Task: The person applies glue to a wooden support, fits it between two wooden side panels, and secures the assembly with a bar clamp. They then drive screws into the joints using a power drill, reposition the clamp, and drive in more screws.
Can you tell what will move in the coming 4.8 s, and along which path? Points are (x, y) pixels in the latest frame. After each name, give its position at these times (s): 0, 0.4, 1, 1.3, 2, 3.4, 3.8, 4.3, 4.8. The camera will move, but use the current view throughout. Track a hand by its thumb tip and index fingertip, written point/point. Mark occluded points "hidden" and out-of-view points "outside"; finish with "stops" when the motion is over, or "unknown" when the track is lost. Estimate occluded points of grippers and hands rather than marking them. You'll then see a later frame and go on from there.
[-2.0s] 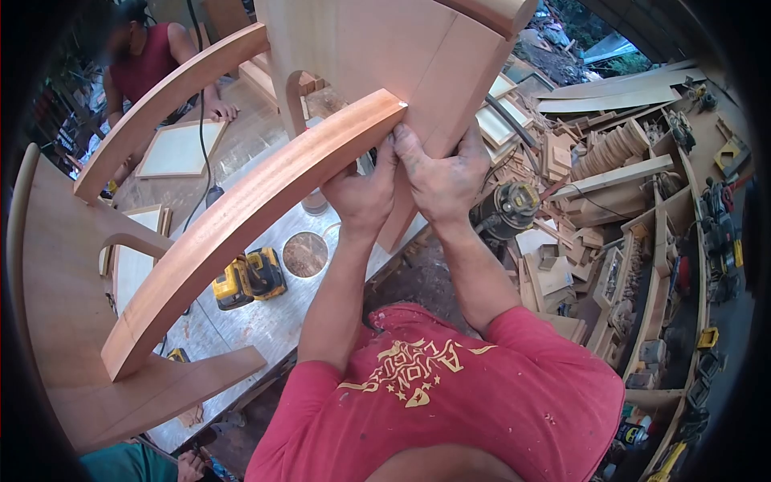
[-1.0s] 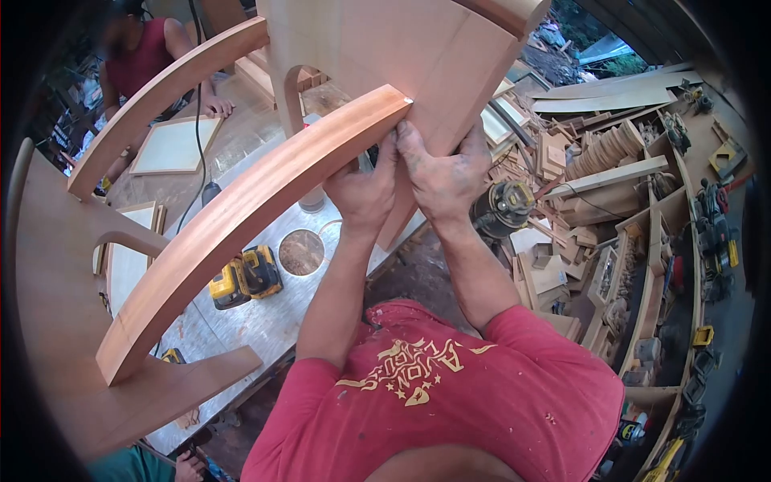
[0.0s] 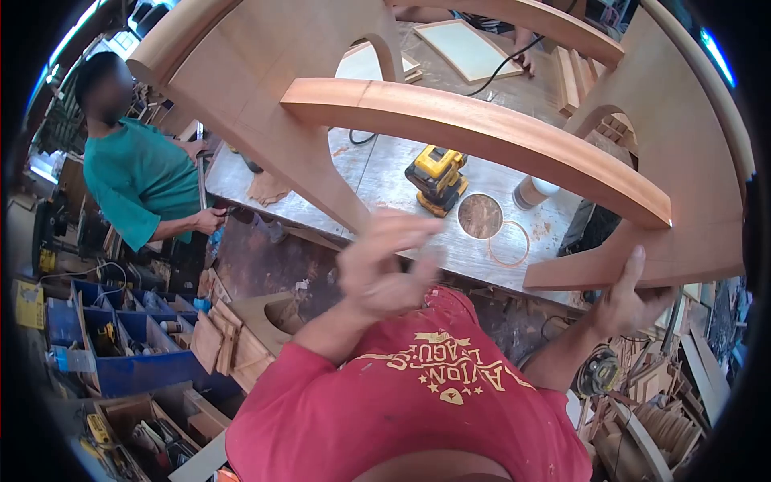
left hand: (439, 254)/(420, 229) (269, 156)/(203, 142) (288, 114)/(238, 100) (289, 113)/(244, 102) (286, 115)/(247, 109) (289, 114)/(239, 105) (288, 126)/(238, 104) (200, 168)/(217, 118) (188, 182)/(202, 111)
right hand: (643, 250)/(678, 257) (402, 236)/(421, 195) (303, 123)/(310, 91) (302, 118)/(313, 90) (301, 121)/(316, 86) (304, 131)/(324, 81) (307, 138)/(334, 83) (378, 266)/(399, 194) (635, 390)/(662, 353)

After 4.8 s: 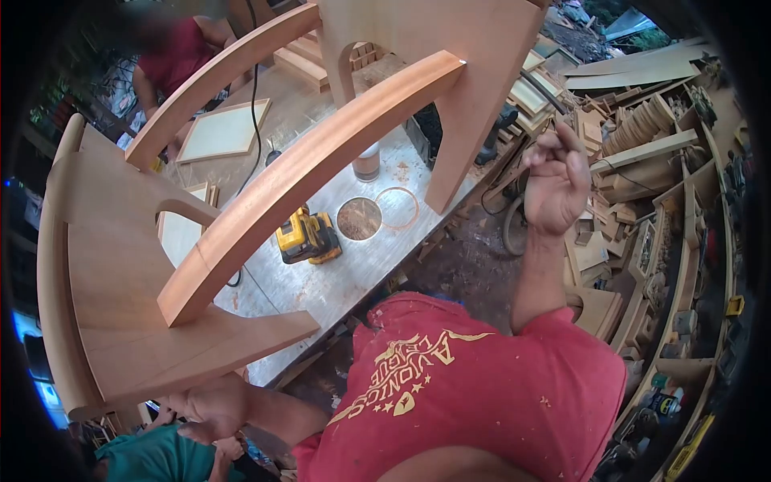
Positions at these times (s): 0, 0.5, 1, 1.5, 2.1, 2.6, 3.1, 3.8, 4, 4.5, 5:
long bar clamp with red handle: (197, 434) (197, 434) (197, 434) (197, 434) (197, 434) (197, 434) (180, 428) (181, 437) (175, 441) (159, 469) outside
left hand: (193, 443)/(138, 390) (160, 431)/(126, 368) (164, 435)/(129, 362) (174, 424)/(139, 352) (247, 388)/(249, 382) (202, 425)/(199, 430) (204, 427)/(203, 436) (204, 436)/(214, 439) (195, 441)/(203, 442) (206, 463)/(216, 462) outside
right hand: (576, 161)/(560, 123) (525, 79)/(503, 65) (498, 84)/(488, 57) (532, 107)/(521, 62) (511, 154)/(502, 136) (351, 380)/(358, 375) (330, 388)/(334, 385) (316, 403)/(312, 395) (305, 405)/(300, 397) (317, 422)/(310, 415) outside

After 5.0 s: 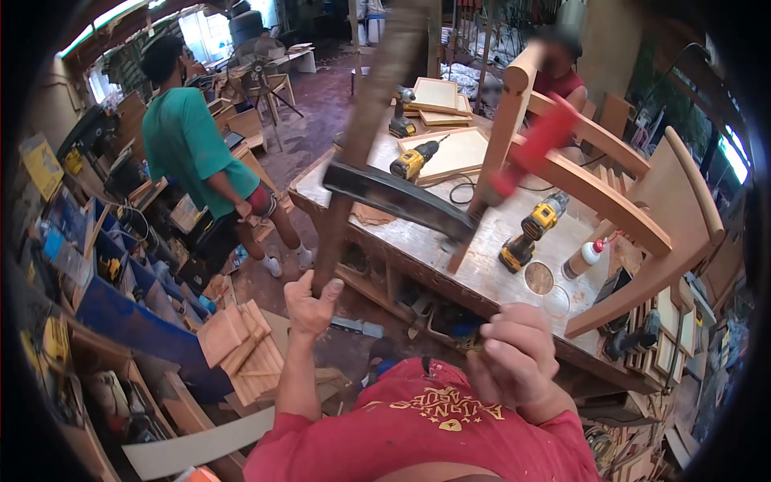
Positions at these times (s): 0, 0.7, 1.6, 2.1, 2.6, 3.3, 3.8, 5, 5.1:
long bar clamp with red handle: (359, 145) (555, 395) (617, 402) (650, 301) (652, 204) (644, 191) (668, 205) (663, 280) (654, 284)
left hand: (343, 279)/(332, 281) (493, 384)/(467, 365) (446, 301)/(429, 287) (441, 158)/(439, 166) (458, 92)/(454, 98) (489, 100)/(480, 91) (486, 113)/(466, 96) (479, 132)/(477, 124) (465, 153)/(470, 131)
right hand: (472, 351)/(490, 342) (585, 419)/(597, 386) (671, 429)/(679, 404) (702, 362)/(700, 336) (723, 293)/(715, 273) (726, 298)/(717, 265) (725, 272)/(714, 258) (707, 347)/(701, 322) (701, 341)/(697, 319)

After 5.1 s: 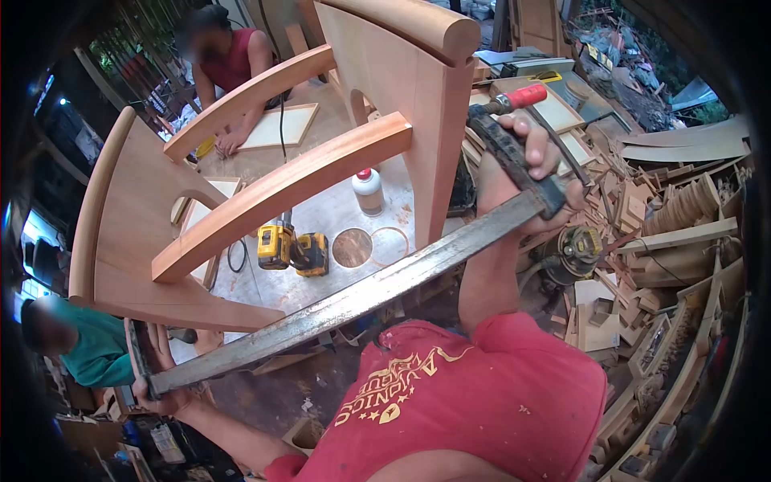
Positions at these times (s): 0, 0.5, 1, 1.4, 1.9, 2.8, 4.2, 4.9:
long bar clamp with red handle: (367, 293) (356, 283) (344, 256) (320, 268) (270, 296) (293, 286) (375, 249) (345, 257)
left hand: (137, 380)/(133, 320) (147, 350)/(130, 324) (150, 332)/(137, 317) (153, 326)/(139, 317) (155, 328)/(144, 315) (185, 302)/(153, 308) stops
right hand: (582, 192)/(543, 179) (502, 198)/(493, 160) (477, 170)/(470, 148) (468, 167)/(477, 147) (474, 143)/(482, 135) (482, 145)/(473, 131) (526, 113)/(498, 97) (523, 112)/(497, 99)

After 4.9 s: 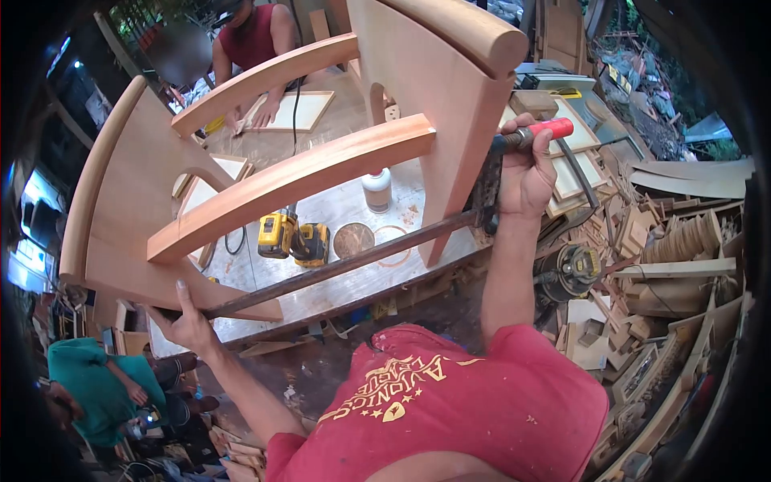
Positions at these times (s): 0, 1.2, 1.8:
long bar clamp with red handle: (355, 261) (299, 282) (345, 264)
right hand: (551, 134)/(526, 116) (567, 111)/(552, 99) (562, 95)/(572, 114)

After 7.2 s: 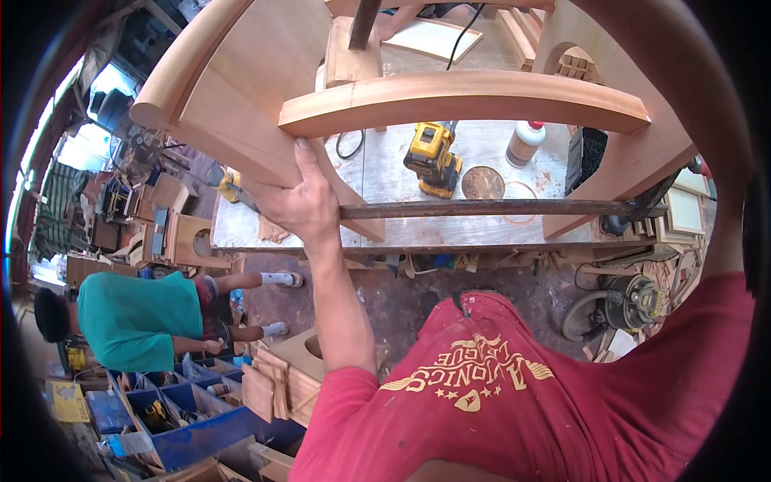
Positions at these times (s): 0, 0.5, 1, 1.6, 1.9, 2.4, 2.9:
wooden block mallet: hidden hidden hidden (673, 350) (543, 282) (502, 200) (500, 195)

